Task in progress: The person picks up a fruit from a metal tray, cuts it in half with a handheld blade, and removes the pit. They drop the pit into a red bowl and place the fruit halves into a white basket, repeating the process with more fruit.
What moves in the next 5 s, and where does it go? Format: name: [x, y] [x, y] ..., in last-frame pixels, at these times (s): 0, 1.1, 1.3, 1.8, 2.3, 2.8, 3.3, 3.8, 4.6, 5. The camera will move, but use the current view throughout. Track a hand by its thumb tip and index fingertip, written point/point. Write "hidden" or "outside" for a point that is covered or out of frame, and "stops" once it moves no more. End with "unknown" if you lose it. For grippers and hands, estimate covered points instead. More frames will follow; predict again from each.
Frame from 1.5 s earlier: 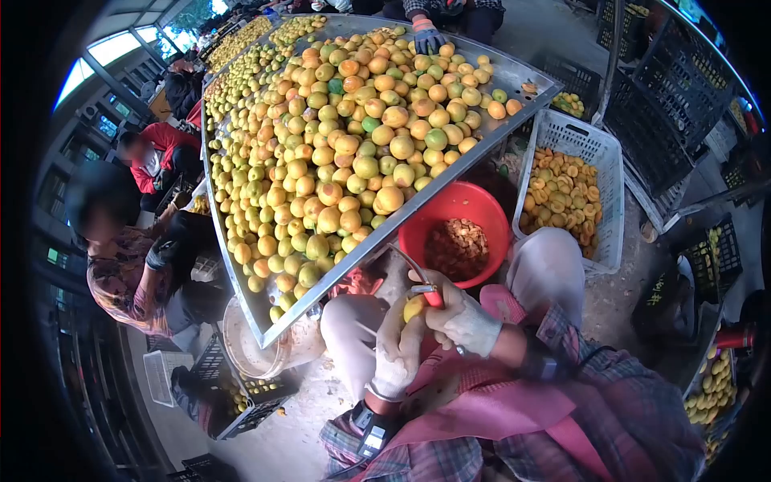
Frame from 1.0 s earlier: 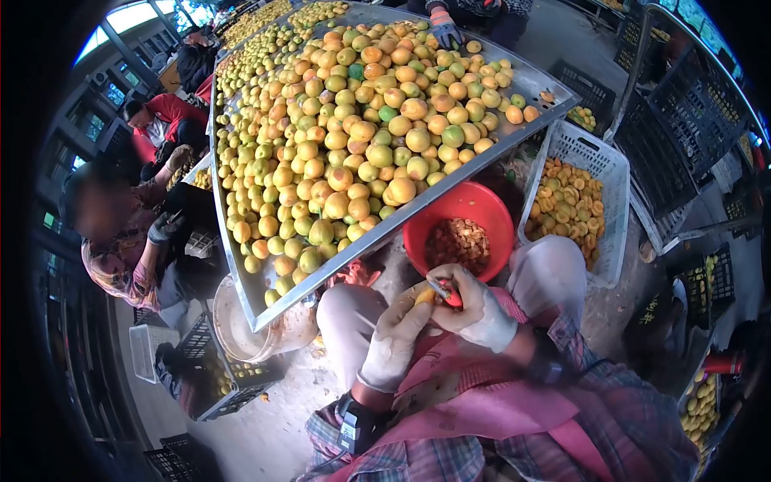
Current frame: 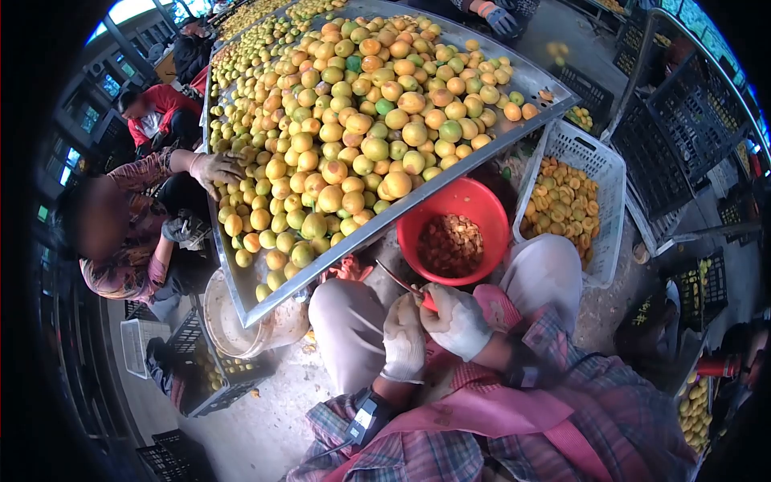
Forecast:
red-handled curved knife: [417, 293] [458, 243] [471, 232] [433, 268] [441, 262] [416, 281] [566, 228] [399, 179] [453, 232] [449, 243]
yellow apricot: [418, 311] [411, 299] [408, 296] [410, 297] [292, 329] [348, 305] [567, 189] hidden hidden hidden
large orange-yellow apricot: [398, 184] [398, 184] [398, 184] [398, 184] [398, 184] [398, 184] [398, 184] [391, 187] [430, 251] [423, 263]
left hand: [407, 299]/[414, 295] [407, 295]/[407, 278] [398, 291]/[402, 274] [408, 293]/[410, 275] [287, 325]/[294, 316] [334, 304]/[345, 287] [389, 274]/[402, 258] [384, 286]/[399, 274] [409, 257]/[429, 244] [407, 262]/[430, 252]
right hand: [423, 306]/[430, 302] [442, 252]/[442, 252] [457, 243]/[459, 234] [421, 288]/[415, 281] [431, 269]/[426, 272] [407, 297]/[396, 286] [566, 206]/[551, 201] [399, 193]/[403, 164] [435, 259]/[427, 229] [436, 270]/[421, 236]

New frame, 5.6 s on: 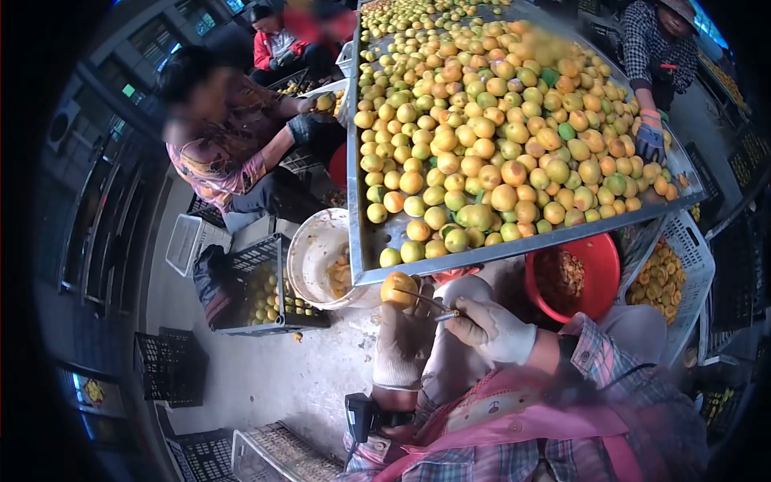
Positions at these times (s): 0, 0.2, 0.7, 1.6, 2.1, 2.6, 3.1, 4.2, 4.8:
red-handled curved knife: [447, 313] [384, 309] [331, 280] [378, 320] [418, 331] [392, 352] [356, 358] [466, 323] [561, 333]
large orange-yellow apricot: [400, 290] [351, 302] [308, 308] [339, 325] [378, 329] [347, 359] [330, 366] [432, 314] [527, 317]
left hand: [380, 308]/[406, 277] [326, 318]/[353, 288] [284, 316]/[300, 297] [335, 335]/[318, 309] [375, 348]/[365, 307] [342, 381]/[331, 344] [318, 383]/[315, 349] [409, 327]/[444, 297] [542, 347]/[541, 294]
right hand: [449, 327]/[451, 314] [385, 325]/[388, 307] [329, 290]/[340, 284] [379, 335]/[383, 320] [421, 346]/[426, 334] [396, 366]/[403, 349] [355, 364]/[367, 351] [473, 344]/[471, 325] [551, 352]/[559, 332]

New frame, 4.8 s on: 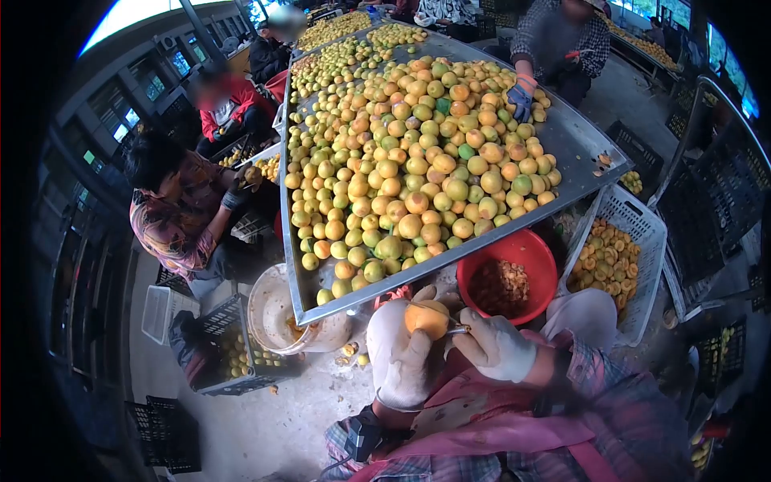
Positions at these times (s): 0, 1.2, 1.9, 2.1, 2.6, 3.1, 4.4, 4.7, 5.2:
red-handled curved knife: [458, 327] [491, 326] [489, 330] [489, 330] [481, 329] [490, 333] [507, 355] [504, 360] [599, 294]
large orange-yellow apricot: [426, 319] [464, 314] [466, 318] [462, 321] [457, 321] [469, 324] [491, 347] [492, 350] [490, 343]
left hand: [417, 335]/[427, 296] [483, 332]/[459, 288] [486, 338]/[459, 290] [491, 337]/[452, 288] [484, 331]/[457, 301] [488, 330]/[468, 311] [502, 357]/[492, 332] [496, 361]/[493, 337] [497, 355]/[497, 326]
right hand: [455, 345]/[454, 326] [481, 341]/[494, 326] [480, 345]/[485, 326] [481, 344]/[485, 326] [474, 346]/[477, 330] [474, 343]/[467, 297] [494, 368]/[477, 330] [493, 372]/[479, 334] [588, 264]/[597, 230]

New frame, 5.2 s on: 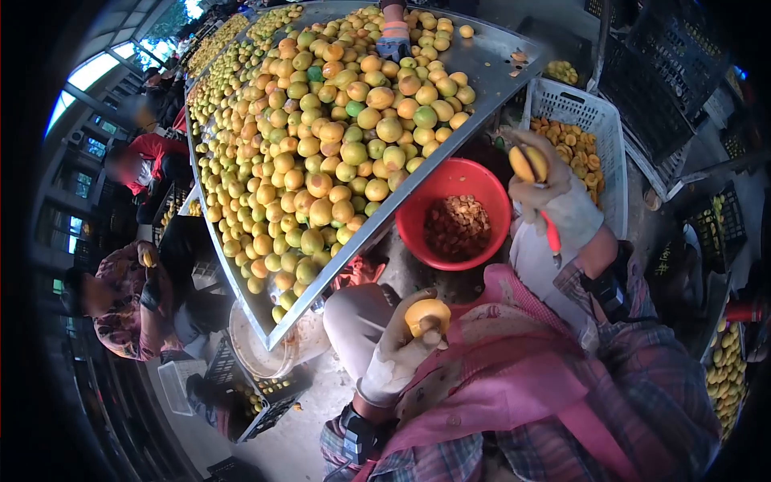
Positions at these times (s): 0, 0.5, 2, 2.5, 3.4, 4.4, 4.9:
red-handled curved knife: [546, 219] [538, 226] [459, 305] [462, 239] [462, 279] [548, 231] [589, 202]
large orange-yellow apricot: [428, 318] [432, 298] [431, 326] [450, 330] [426, 300] [528, 215] hidden
left hand: [438, 331]/[432, 295] [449, 311]/[433, 277] [460, 342]/[451, 316] [473, 342]/[464, 320] [442, 304]/[438, 287] [431, 223]/[430, 214] [274, 269]/[274, 263]
right hand: [517, 188]/[517, 140] [535, 184]/[547, 144] [422, 324]/[417, 319] [448, 222]/[457, 256] [439, 291]/[430, 283] [538, 209]/[522, 207] [596, 174]/[587, 176]

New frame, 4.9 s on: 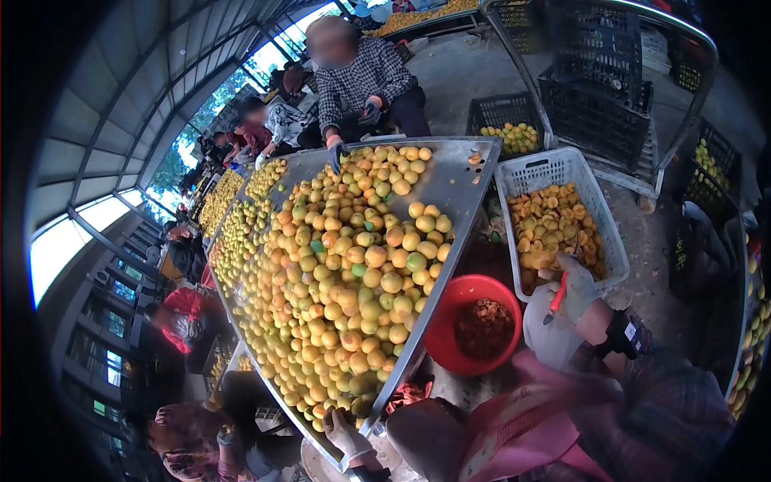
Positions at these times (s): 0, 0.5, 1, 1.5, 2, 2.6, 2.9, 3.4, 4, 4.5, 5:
red-handled curved knife: [564, 280] [491, 291] [378, 378] [319, 425] [321, 424] [319, 421] [316, 419] stops
left hand: [332, 412]/[331, 407] [361, 406]/[355, 398] [400, 395]/[398, 396] [332, 425]/[330, 420] [330, 425]/[334, 416] [324, 419]/[331, 413] [326, 403]/[327, 404] [332, 420]/[329, 428] stops
right hand: [561, 253]/[555, 258] [487, 270]/[476, 286] [377, 390]/[378, 376] [360, 332]/[347, 331] [411, 318]/[409, 312] stops

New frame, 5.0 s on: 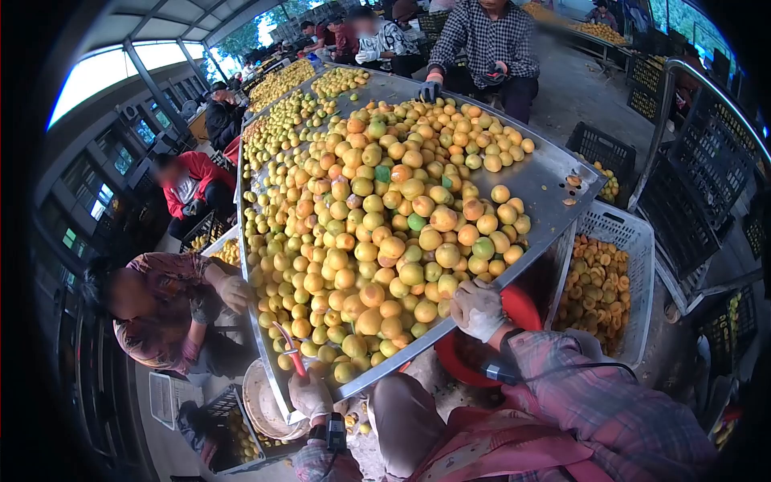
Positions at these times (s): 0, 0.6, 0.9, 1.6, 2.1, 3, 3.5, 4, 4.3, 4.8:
small green apricot: hidden hidden hidden hidden hidden hidden hidden [385, 317] [348, 422] hidden
right hand: [455, 303]/[462, 303] [455, 304]/[460, 302] [452, 304]/[460, 301] [433, 273]/[428, 259] [442, 234]/[438, 215] [421, 258]/[420, 243] [423, 258]/[427, 245] [388, 310]/[380, 306] [339, 416]/[341, 416] [305, 404]/[298, 392]

